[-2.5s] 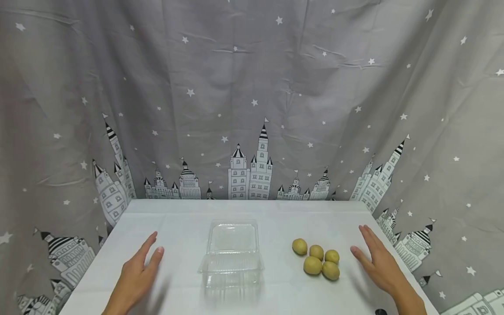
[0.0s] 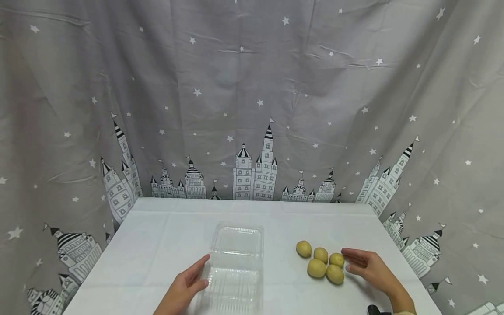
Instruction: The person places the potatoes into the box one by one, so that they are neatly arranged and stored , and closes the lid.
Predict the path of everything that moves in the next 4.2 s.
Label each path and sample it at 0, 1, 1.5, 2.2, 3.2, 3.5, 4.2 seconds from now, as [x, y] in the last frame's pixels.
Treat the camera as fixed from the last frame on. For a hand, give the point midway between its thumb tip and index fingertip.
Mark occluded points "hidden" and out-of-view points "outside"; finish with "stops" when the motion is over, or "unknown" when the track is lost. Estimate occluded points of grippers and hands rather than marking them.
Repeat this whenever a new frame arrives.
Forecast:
small yellow potato: [336, 260] [336, 260] [336, 260] [347, 255] [319, 253] [304, 250] [276, 251]
left hand: [201, 266] [206, 269] [210, 271] stops
right hand: [333, 258] [327, 256] [326, 257] [337, 253] [310, 250] [295, 247] [268, 249]

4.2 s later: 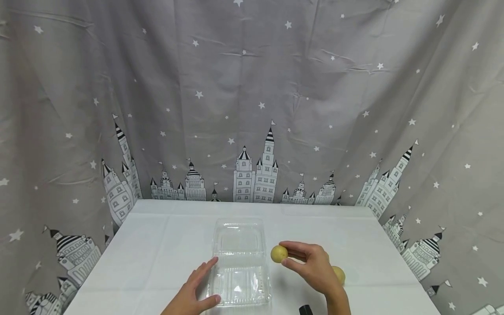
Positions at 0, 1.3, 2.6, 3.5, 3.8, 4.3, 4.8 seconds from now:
small yellow potato: [279, 254] [245, 265] [222, 286] [220, 292] stops
right hand: [271, 251] [236, 263] [212, 285] [210, 285] [212, 275] [222, 264] [243, 252]

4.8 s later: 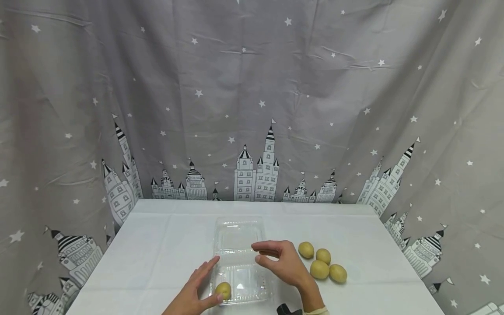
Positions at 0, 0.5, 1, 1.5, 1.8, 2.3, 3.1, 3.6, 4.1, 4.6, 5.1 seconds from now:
right hand: [245, 251] [263, 255] [285, 260] [311, 260] [323, 261] [333, 264] [330, 268] [327, 270] [326, 271] [332, 272] [337, 273]

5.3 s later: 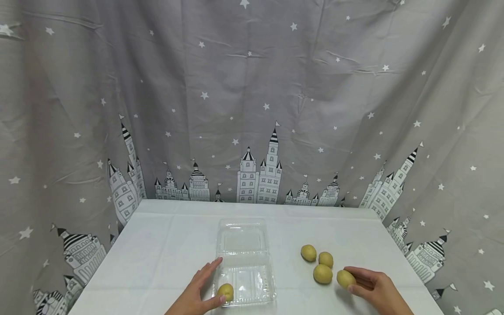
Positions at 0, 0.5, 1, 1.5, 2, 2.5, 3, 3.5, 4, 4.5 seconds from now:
oval yellow potato: [346, 279] [331, 277] [316, 267] [302, 263] [288, 259] [279, 255] [262, 256] [251, 261] [240, 267] [234, 270]
right hand: [335, 277] [321, 272] [306, 264] [292, 260] [278, 257] [269, 252] [251, 253] [241, 259] [230, 264] [224, 266]

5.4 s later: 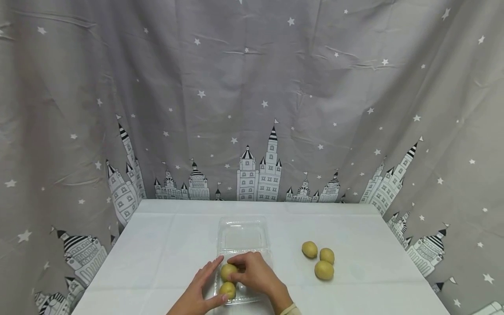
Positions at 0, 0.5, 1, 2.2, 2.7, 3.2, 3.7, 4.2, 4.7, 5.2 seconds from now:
right hand: [217, 270] [222, 270] [222, 272] [241, 263] [258, 264] [277, 267] [296, 268] [315, 264] [327, 259] [328, 256]

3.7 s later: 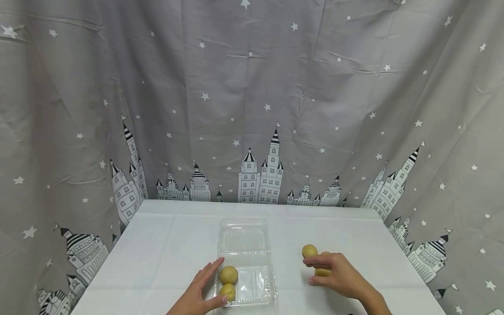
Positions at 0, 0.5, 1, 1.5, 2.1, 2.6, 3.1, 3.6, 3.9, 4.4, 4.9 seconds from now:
round yellow potato: [326, 256] [326, 256] [326, 256] [326, 256] [326, 256] [326, 256] [326, 258] [326, 256] [326, 255] [329, 256] [339, 257]
right hand: [296, 271] [315, 267] [327, 262] [329, 259] [324, 258] [320, 257] [317, 256] [316, 255] [316, 254] [320, 254] [329, 256]

